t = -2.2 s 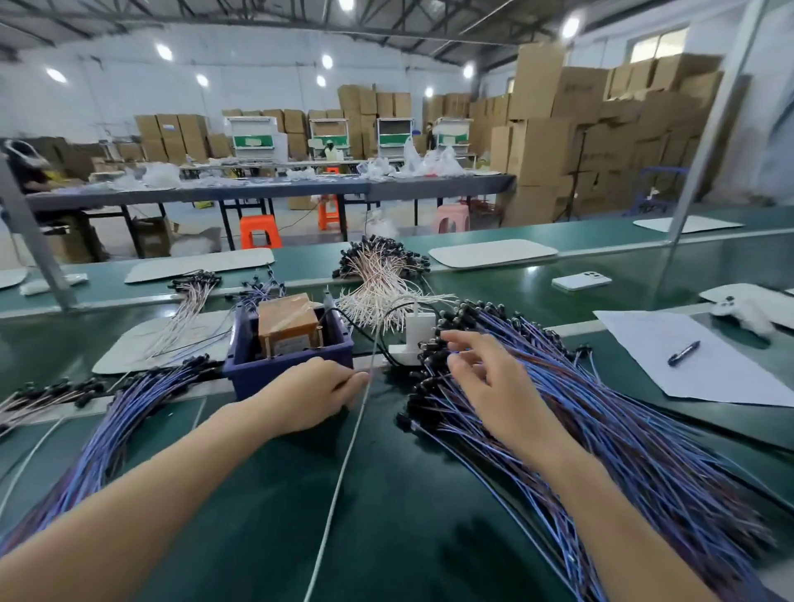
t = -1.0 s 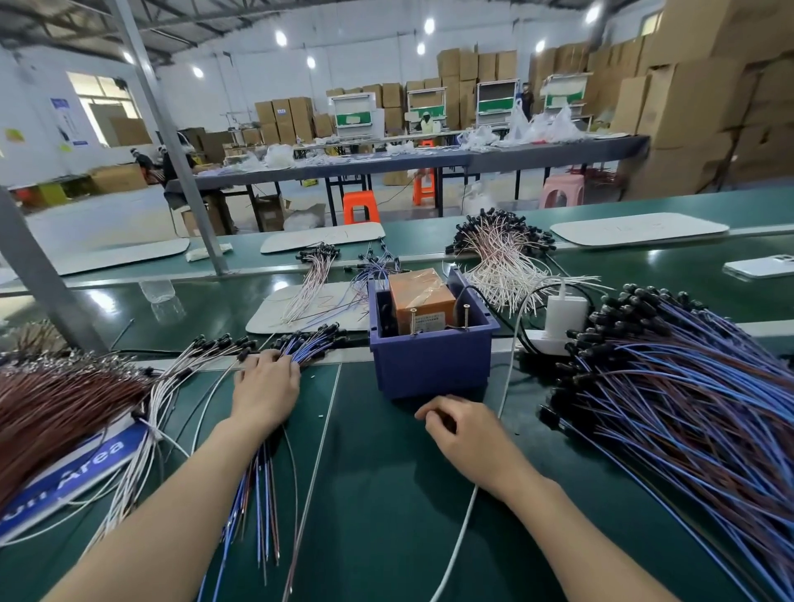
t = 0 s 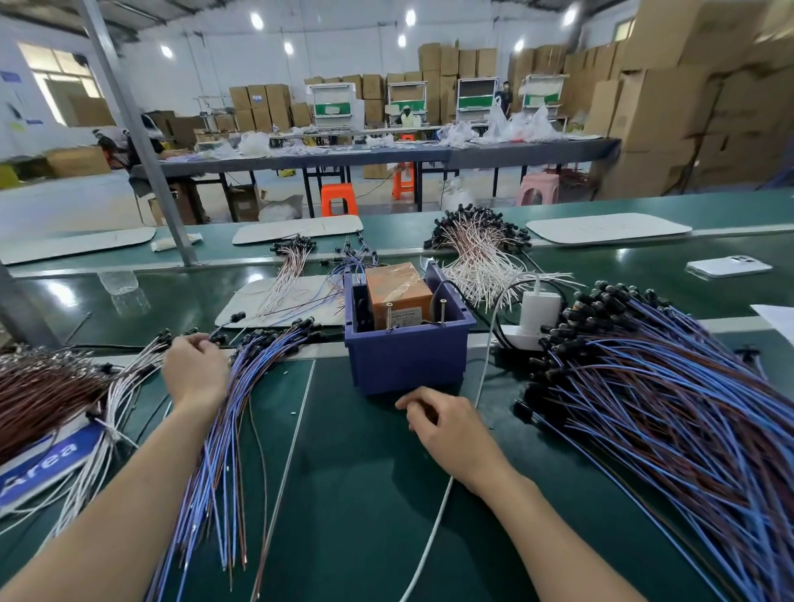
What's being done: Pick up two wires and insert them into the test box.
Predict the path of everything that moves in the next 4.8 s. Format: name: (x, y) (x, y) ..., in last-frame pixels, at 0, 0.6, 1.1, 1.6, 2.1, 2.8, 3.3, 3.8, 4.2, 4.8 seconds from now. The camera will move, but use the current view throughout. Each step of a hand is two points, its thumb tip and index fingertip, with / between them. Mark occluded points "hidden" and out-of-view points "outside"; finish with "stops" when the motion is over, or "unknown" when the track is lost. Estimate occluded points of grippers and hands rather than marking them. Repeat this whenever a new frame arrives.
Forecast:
blue and brown wire with black indicator lamp: (213, 333) (479, 387) (429, 414) (424, 490) (430, 460) (422, 452) (419, 459) (419, 459) (418, 457) (497, 436)
left hand: (199, 344)/(201, 343) (454, 398)/(461, 389) (342, 363)/(365, 338) (418, 428)/(447, 404) (421, 402)/(422, 387) (353, 395)/(360, 384) (360, 390)/(365, 393) (359, 390)/(365, 393) (329, 385)/(322, 370) (489, 394)/(491, 386)
right hand: (410, 404)/(394, 410) (536, 323)/(503, 314) (482, 373)/(463, 355) (458, 373)/(430, 375) (450, 371)/(433, 364) (489, 373)/(480, 344) (479, 373)/(467, 347) (475, 374)/(461, 349) (481, 377)/(467, 350) (546, 351)/(524, 337)

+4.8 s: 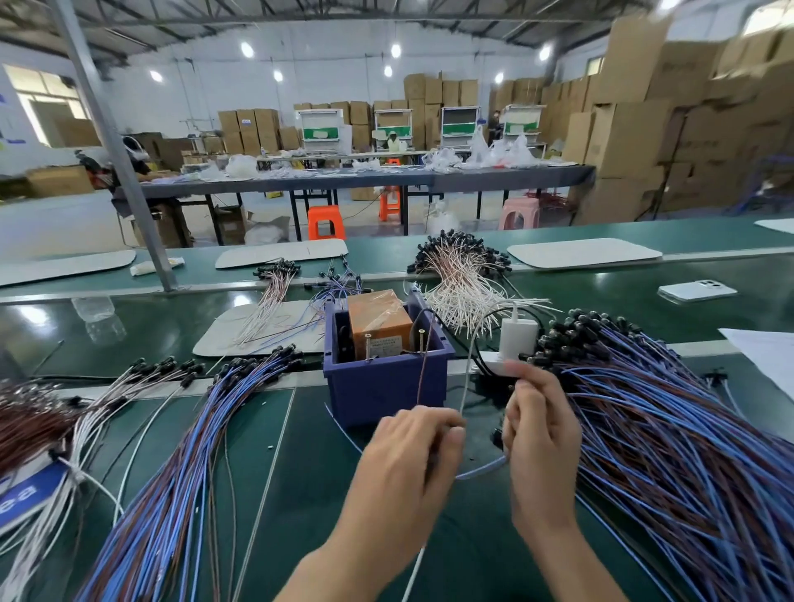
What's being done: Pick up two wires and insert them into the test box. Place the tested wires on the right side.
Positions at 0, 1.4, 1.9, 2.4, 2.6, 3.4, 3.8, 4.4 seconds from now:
blue and brown wire with black indicator lamp: (471, 473) (675, 327) hidden hidden hidden hidden hidden hidden
blue and brown wire with black indicator lamp: hidden hidden hidden hidden hidden hidden (160, 323) (406, 446)
left hand: (463, 431)/(466, 421) (582, 286)/(587, 323) (543, 358)/(529, 417) (317, 433)/(328, 463) (309, 437)/(313, 429) (214, 385)/(210, 393) (162, 302)/(159, 309) (381, 440)/(375, 436)
right hand: (520, 383)/(498, 370) (733, 342)/(709, 344) (674, 393)/(663, 364) (372, 427)/(354, 414) (378, 432)/(356, 432) (384, 427)/(360, 427) (405, 405)/(382, 398) (474, 372)/(463, 377)

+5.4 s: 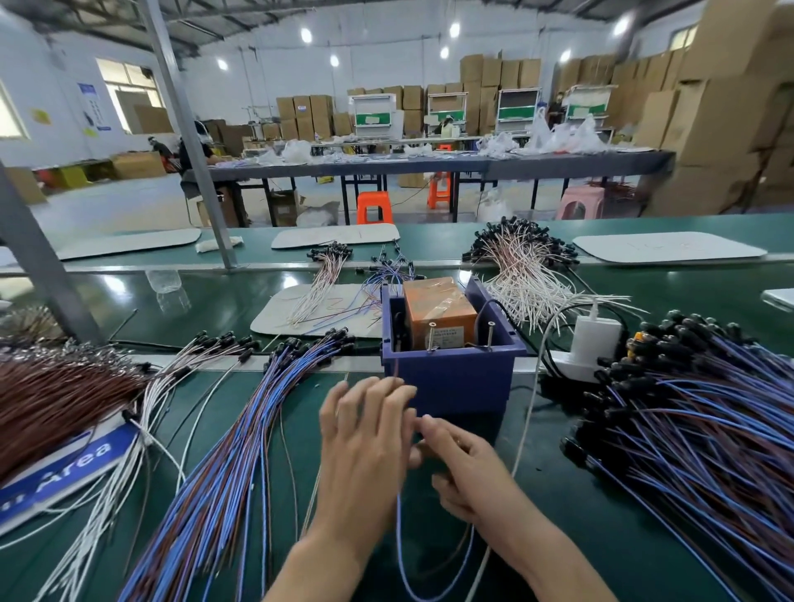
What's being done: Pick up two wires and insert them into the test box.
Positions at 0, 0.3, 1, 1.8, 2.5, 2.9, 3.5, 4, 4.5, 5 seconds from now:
blue and brown wire with black indicator lamp: (419, 596) (409, 585) (388, 550) (421, 574) (446, 537) (450, 531) (452, 533) stops
left hand: (405, 416)/(405, 392) (395, 422)/(396, 388) (373, 431)/(383, 381) (412, 413)/(416, 383) (396, 403)/(395, 395) (411, 388)/(413, 390) (414, 386)/(417, 386) stops
right hand: (422, 420)/(395, 430) (389, 463)/(379, 449) (381, 481)/(369, 471) (404, 433)/(388, 426) (497, 402)/(494, 373) (518, 409)/(520, 381) (514, 419)/(510, 399) (509, 429)/(502, 412) stops

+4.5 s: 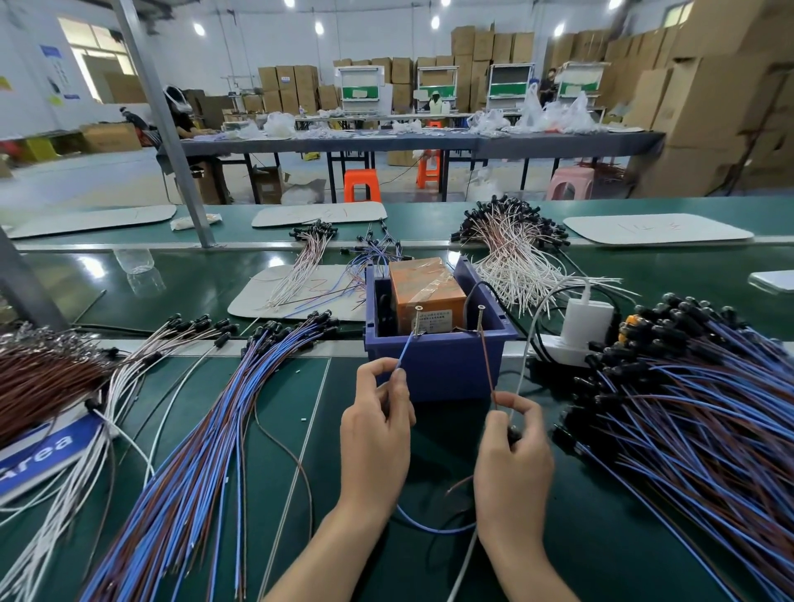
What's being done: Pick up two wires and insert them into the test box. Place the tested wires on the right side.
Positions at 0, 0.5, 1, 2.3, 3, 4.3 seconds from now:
blue and brown wire with black indicator lamp: (434, 530) (435, 532) (435, 532) (526, 546) outside hidden
left hand: (400, 373)/(406, 374) (400, 373)/(406, 374) (399, 373)/(405, 374) (513, 444)/(507, 398) outside (230, 401)/(232, 402)
right hand: (494, 418)/(488, 399) (492, 417)/(486, 399) (493, 415)/(484, 410) (626, 350)/(563, 345) outside (392, 417)/(377, 410)

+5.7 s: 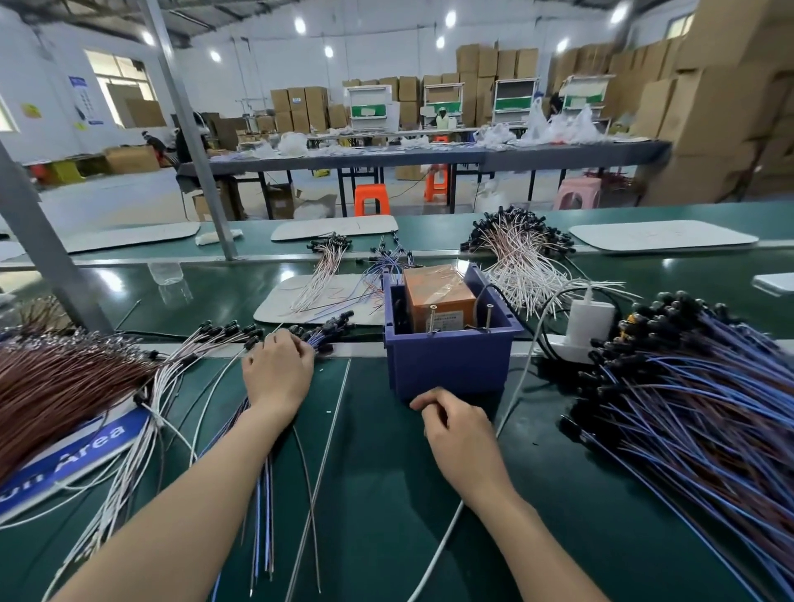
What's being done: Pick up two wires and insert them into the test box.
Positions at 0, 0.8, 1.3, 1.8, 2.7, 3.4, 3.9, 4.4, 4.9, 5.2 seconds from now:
blue and brown wire with black indicator lamp: hidden (460, 348) (490, 407) (433, 460) (447, 487) (445, 478) stops
left hand: (299, 342)/(292, 347) (446, 327)/(452, 321) (462, 392)/(449, 395) (381, 372)/(419, 354) (435, 378)/(442, 378) (395, 368)/(401, 364) (391, 379)/(405, 370) (399, 380)/(413, 375) (400, 383)/(414, 377) (393, 380)/(404, 370)
right hand: (429, 405)/(409, 411) (529, 350)/(484, 338) (631, 373)/(617, 387) (486, 371)/(459, 375) (437, 387)/(428, 400) (486, 371)/(472, 355) (507, 388)/(509, 351) (503, 393)/(499, 359) (499, 398)/(494, 360) (506, 387)/(507, 354)

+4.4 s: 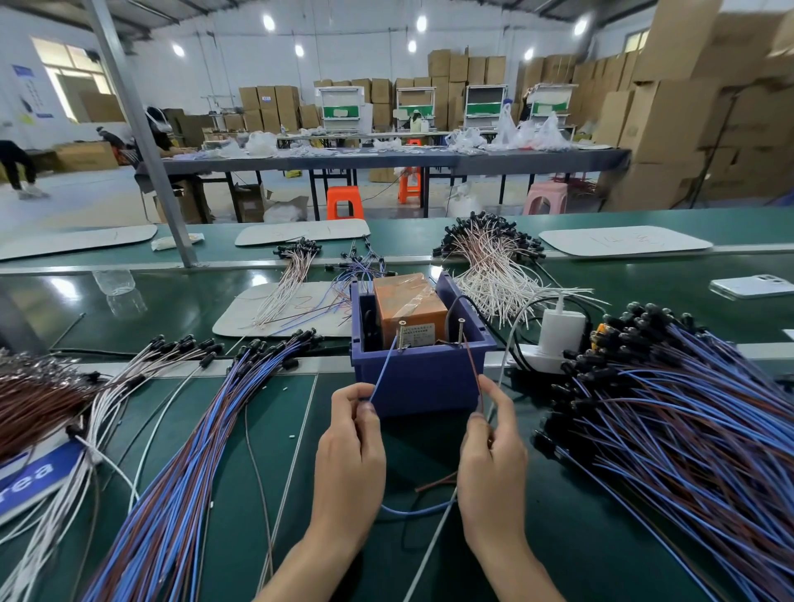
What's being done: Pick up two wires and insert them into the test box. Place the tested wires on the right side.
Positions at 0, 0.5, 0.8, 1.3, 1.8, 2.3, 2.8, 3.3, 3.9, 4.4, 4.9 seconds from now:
blue and brown wire with black indicator lamp: (416, 513) (414, 515) (417, 512) (412, 500) (341, 487) (514, 313) (778, 277) (782, 354) hidden hidden hidden
left hand: (366, 403)/(381, 397) (367, 406)/(382, 399) (359, 403)/(371, 392) (343, 399)/(324, 366) (465, 458)/(468, 423) (485, 226)/(500, 224) (603, 166)/(608, 200) (638, 273)/(622, 275) (363, 419)/(354, 446) (234, 373)/(232, 370) (243, 375)/(235, 373)
right hand: (476, 412)/(471, 377) (472, 417)/(466, 378) (479, 406)/(479, 371) (505, 396)/(485, 375) (506, 355)/(423, 354) (503, 332)/(449, 322) outside outside (472, 420)/(453, 398) (439, 432)/(421, 419) (442, 434)/(424, 422)

